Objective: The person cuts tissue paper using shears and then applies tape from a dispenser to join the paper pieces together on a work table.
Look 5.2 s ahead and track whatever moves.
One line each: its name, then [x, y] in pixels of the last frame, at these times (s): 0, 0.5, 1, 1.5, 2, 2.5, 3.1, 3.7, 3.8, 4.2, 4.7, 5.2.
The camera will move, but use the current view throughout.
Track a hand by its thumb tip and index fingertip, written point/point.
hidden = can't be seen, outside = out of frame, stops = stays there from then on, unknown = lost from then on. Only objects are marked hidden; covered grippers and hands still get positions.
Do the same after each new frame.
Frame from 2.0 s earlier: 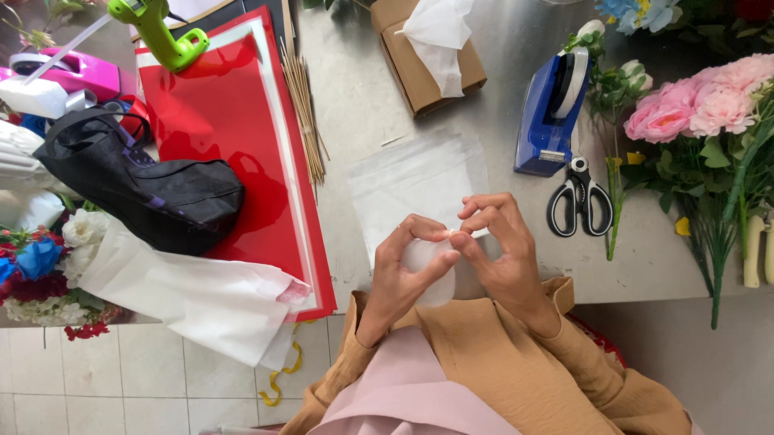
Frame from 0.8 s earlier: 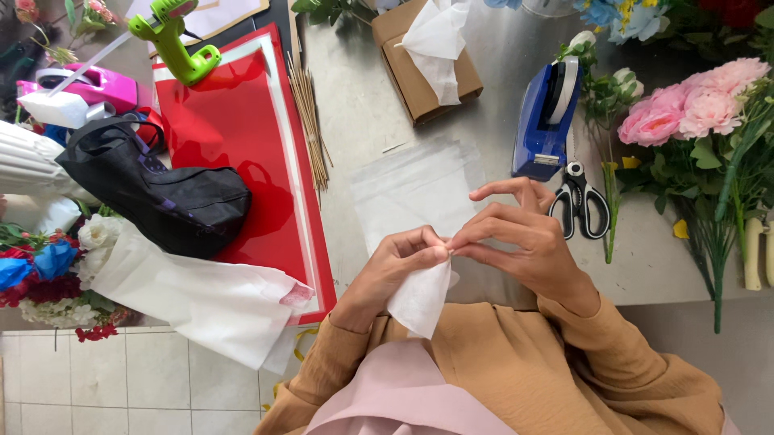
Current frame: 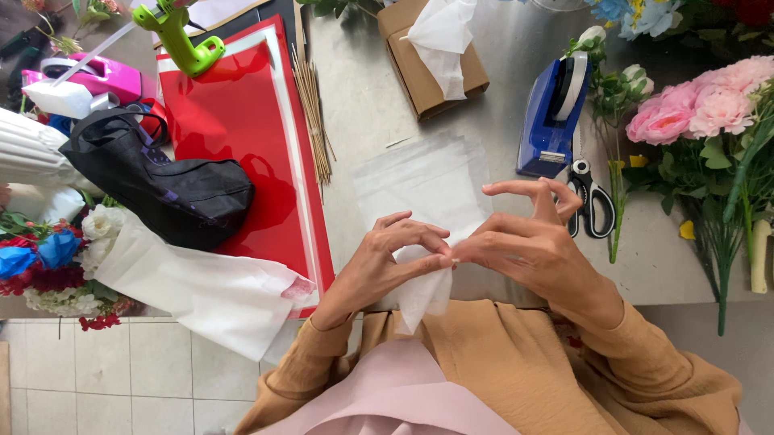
white tissue paper cone: [426, 288] [450, 280] [415, 307] [430, 257] [411, 314] [436, 274] [434, 270] [440, 278] [438, 241] [440, 270] [444, 266] [454, 277]
left hand: [450, 260]/[449, 256] [461, 269]/[452, 233] [452, 269]/[457, 276] [457, 259]/[446, 241] [456, 269]/[460, 286] [453, 265]/[441, 238] [456, 243]/[455, 239] [462, 251]/[461, 233] [471, 256]/[451, 221] [459, 246]/[453, 242] [454, 257]/[449, 217] [460, 247]/[456, 242]
right hand: [463, 249]/[454, 247] [458, 246]/[465, 250] [457, 267]/[458, 270] [456, 245]/[463, 251] [452, 267]/[455, 265] [455, 247]/[460, 244] [466, 229]/[462, 232] [470, 237]/[468, 233] [470, 233]/[469, 231] [466, 232]/[461, 232] [468, 234]/[469, 230] [474, 236]/[467, 237]

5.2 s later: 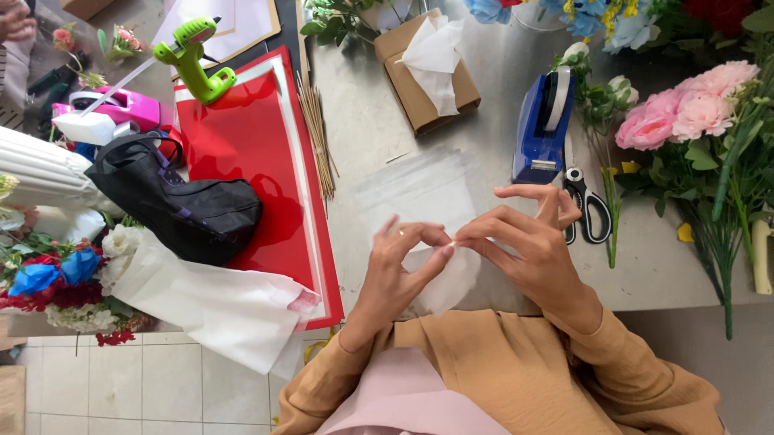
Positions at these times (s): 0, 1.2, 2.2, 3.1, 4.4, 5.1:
white tissue paper cone: [447, 278] [428, 288] [415, 246] [406, 227] [427, 67] [429, 60]
left hand: [453, 249]/[450, 246] [449, 248]/[455, 254] [457, 269]/[457, 251] [430, 228]/[433, 240] [366, 250]/[361, 246] [361, 246]/[363, 241]
right hand: [465, 238]/[457, 238] [458, 236]/[455, 234] [456, 224]/[456, 247] [466, 227]/[454, 230] [427, 97]/[441, 99] [394, 260]/[402, 254]

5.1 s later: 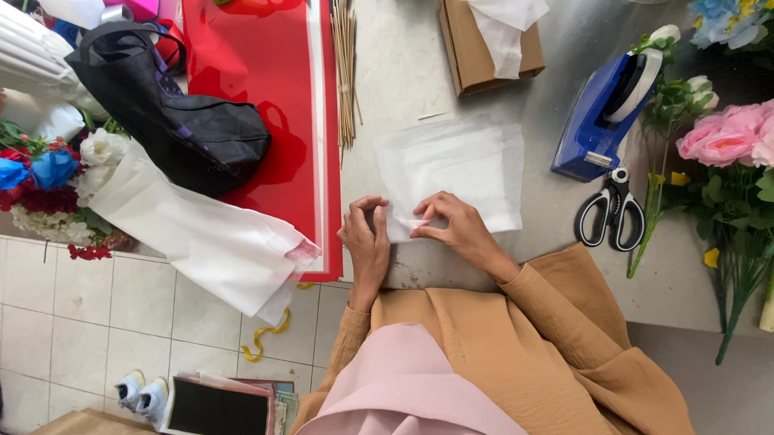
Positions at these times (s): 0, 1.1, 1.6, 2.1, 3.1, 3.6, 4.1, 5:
white tissue paper sheet: [450, 184] [613, 105] [457, 192] [442, 209] [427, 200] [431, 205] [438, 208] [498, 208]
left hand: [379, 209]/[381, 203] [399, 207]/[379, 189] [396, 173]/[444, 178] [380, 194]/[430, 172] [424, 202]/[426, 225] [425, 197]/[425, 219] [442, 208]/[443, 230] [529, 265]/[532, 199]
right hand: [411, 230]/[420, 226] [659, 147]/[697, 104] [422, 255]/[413, 224] [437, 239]/[428, 230] [445, 230]/[438, 224] [449, 220]/[446, 228] [447, 221]/[443, 230] [492, 244]/[506, 237]

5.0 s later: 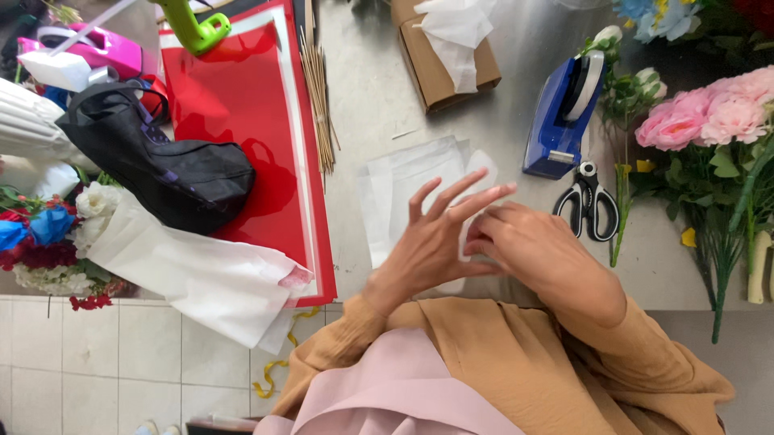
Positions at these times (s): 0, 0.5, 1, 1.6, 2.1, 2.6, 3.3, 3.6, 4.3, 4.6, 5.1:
white tissue paper sheet: [474, 211] [468, 232] [464, 238] [463, 272] [439, 268] [449, 252] [443, 260] [452, 244] [428, 240] [421, 241] [435, 238]
left hand: [507, 262]/[498, 198] [489, 239]/[496, 239] [501, 242]/[490, 165] [475, 227]/[483, 247] [468, 232]/[474, 248] [461, 225]/[468, 234] [465, 231]/[461, 228] [465, 233]/[464, 230] [422, 201]/[427, 197] [415, 201]/[419, 198] [430, 202]/[433, 204]
right hand: [470, 246]/[484, 238] [497, 206]/[503, 209] [483, 218]/[486, 221] [490, 220]/[497, 212] [480, 225]/[482, 222] [475, 219]/[472, 197] [472, 229]/[467, 224] [474, 233]/[479, 230] [568, 140]/[561, 140] [558, 159]/[556, 172] [523, 206]/[527, 208]

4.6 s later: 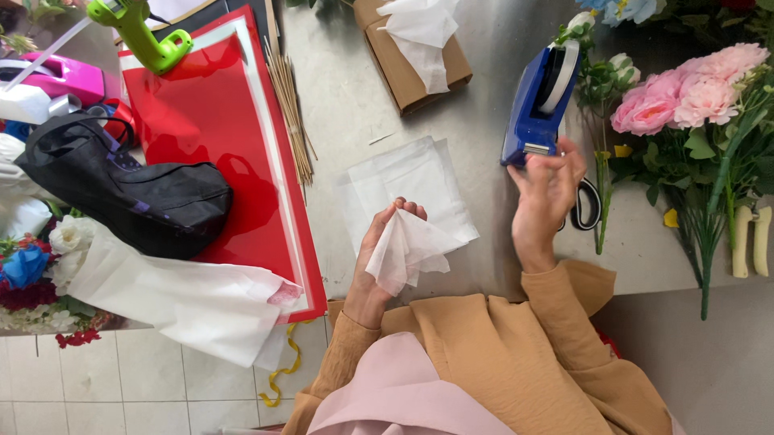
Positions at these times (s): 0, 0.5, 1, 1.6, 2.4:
white tissue paper sheet: [405, 248] [417, 246] [418, 275] [420, 277] [416, 295]
left hand: [395, 208]/[399, 204] [408, 210]/[413, 210] [426, 228]/[428, 229] [421, 239]/[423, 238] [440, 262]/[425, 258]
right hand: [533, 154]/[533, 166] [503, 204]/[506, 206] [436, 232]/[437, 232] [437, 236]/[439, 238] [444, 248]/[446, 253]

